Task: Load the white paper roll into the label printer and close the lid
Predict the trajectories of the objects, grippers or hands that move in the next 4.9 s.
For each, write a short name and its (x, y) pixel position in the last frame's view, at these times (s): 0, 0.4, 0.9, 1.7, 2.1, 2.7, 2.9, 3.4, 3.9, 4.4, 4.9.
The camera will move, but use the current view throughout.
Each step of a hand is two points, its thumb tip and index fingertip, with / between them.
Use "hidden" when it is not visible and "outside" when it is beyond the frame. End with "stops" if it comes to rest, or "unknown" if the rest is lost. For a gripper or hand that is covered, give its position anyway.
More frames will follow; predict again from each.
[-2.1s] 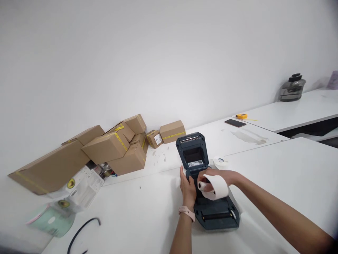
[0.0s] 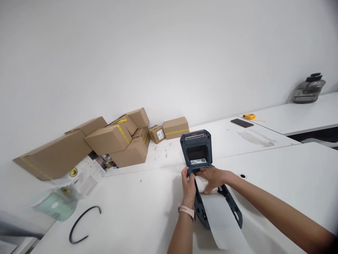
left hand: (192, 174)/(188, 167) (195, 186)/(187, 180) (217, 228)/(221, 236) unknown
right hand: (207, 194)/(196, 178) (198, 164)/(198, 165) (204, 133)/(197, 137) (231, 200)/(232, 187) (231, 202)/(228, 190) (230, 203)/(228, 190) (230, 201)/(227, 189) (238, 214)/(225, 198) (217, 207)/(211, 199) (240, 210)/(232, 191) (221, 167)/(213, 152)

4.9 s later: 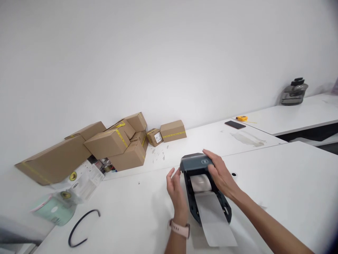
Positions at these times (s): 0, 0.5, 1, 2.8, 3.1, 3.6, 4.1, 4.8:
large white paper roll: (201, 183) (201, 183) hidden (217, 166) stops
small white paper roll: (234, 176) (234, 176) (234, 176) (234, 176) (223, 184) (210, 183) (196, 182) (201, 185)
left hand: (177, 175)/(176, 170) (188, 174)/(186, 170) (187, 175)/(180, 169) (188, 174)/(181, 171) (188, 174)/(181, 171) (188, 174)/(182, 171) (188, 175)/(181, 171) (190, 182)/(187, 170)
right hand: (209, 165)/(203, 152) (199, 154)/(197, 146) unknown

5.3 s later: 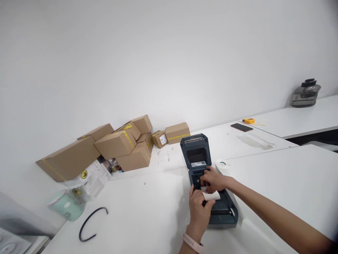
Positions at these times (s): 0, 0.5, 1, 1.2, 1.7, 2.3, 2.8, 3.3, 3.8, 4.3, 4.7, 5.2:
left hand: (211, 200)/(214, 199) (217, 214)/(221, 217) (216, 227)/(224, 234) (220, 234)/(225, 238) (219, 238)/(225, 238) (215, 225)/(208, 208) (225, 235)/(226, 231) unknown
right hand: (208, 191)/(204, 188) (207, 191)/(206, 191) (205, 142)/(200, 139) (204, 131)/(197, 133) (226, 195)/(221, 190) (228, 200)/(226, 190) (232, 206)/(222, 193) (232, 209)/(220, 198) (232, 210)/(221, 198) (216, 204)/(211, 197) (230, 196)/(226, 180) (202, 139)/(204, 130)

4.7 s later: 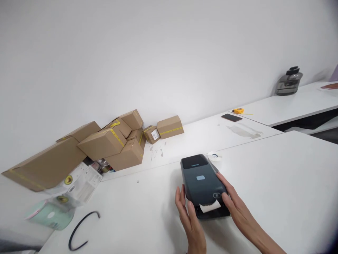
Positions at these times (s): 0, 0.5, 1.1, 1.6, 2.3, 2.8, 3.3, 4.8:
large white paper roll: (215, 159) (215, 159) (215, 159) (215, 159) (215, 159) (215, 161) hidden (199, 179)
small white paper roll: (200, 185) (200, 185) (200, 182) (201, 185) (236, 183) stops
left hand: (184, 202)/(177, 190) (191, 170)/(182, 163) (186, 172)/(178, 162) (185, 172)/(178, 162) (186, 172)/(179, 163) (186, 171)/(181, 164) (186, 171)/(182, 165) (209, 236)/(220, 221)
right hand: (222, 192)/(218, 175) (193, 134)/(195, 124) (198, 179)/(197, 183) (200, 184)/(196, 184) (237, 186)/(230, 178) (215, 166)/(210, 154) unknown

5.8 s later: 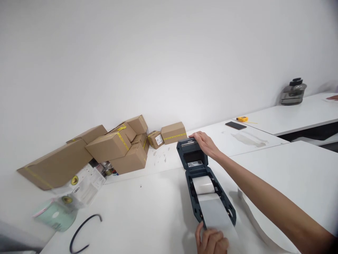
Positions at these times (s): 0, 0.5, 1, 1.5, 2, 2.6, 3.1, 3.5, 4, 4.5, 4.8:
dark teal label printer: (208, 192) (207, 191) (208, 194) (208, 193) (207, 195) (207, 197) (209, 204) (207, 204) (206, 195) (207, 193) (208, 194)
left hand: (220, 238)/(229, 240) (219, 246)/(228, 243) (203, 223)/(193, 207) (199, 204)/(192, 195) (200, 230)/(202, 234) (226, 246)/(226, 243) (226, 250)/(224, 252) (223, 244)/(225, 244) unknown
right hand: (194, 134)/(189, 139) (224, 195)/(216, 191) (226, 200)/(224, 189) (226, 201)/(222, 189) (228, 204)/(225, 189) (227, 206)/(223, 191) (226, 210)/(219, 195) (218, 208)/(209, 197) (218, 205)/(208, 197) (214, 206)/(207, 198) (232, 202)/(225, 186)

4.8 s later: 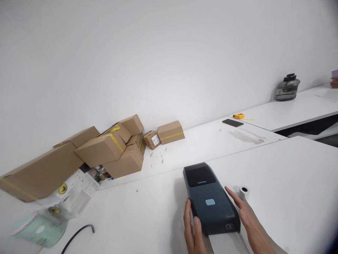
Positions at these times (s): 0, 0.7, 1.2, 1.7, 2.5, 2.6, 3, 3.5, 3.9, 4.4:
large white paper roll: hidden (203, 187) (203, 187) (201, 186) (205, 188) (204, 188) (205, 189) (225, 169) (219, 171) (220, 173)
left hand: (192, 215)/(188, 202) (179, 172)/(177, 166) (190, 179)/(185, 172) (190, 180)/(182, 171) (189, 179)/(180, 170) stops
right hand: (235, 207)/(226, 189) (206, 152)/(201, 143) (204, 144)/(202, 139) (203, 199)/(189, 181) (206, 199)/(194, 187) (207, 199)/(194, 186) (209, 200)/(195, 185) (231, 174)/(215, 160) (224, 178)/(211, 166) (248, 201)/(234, 188)

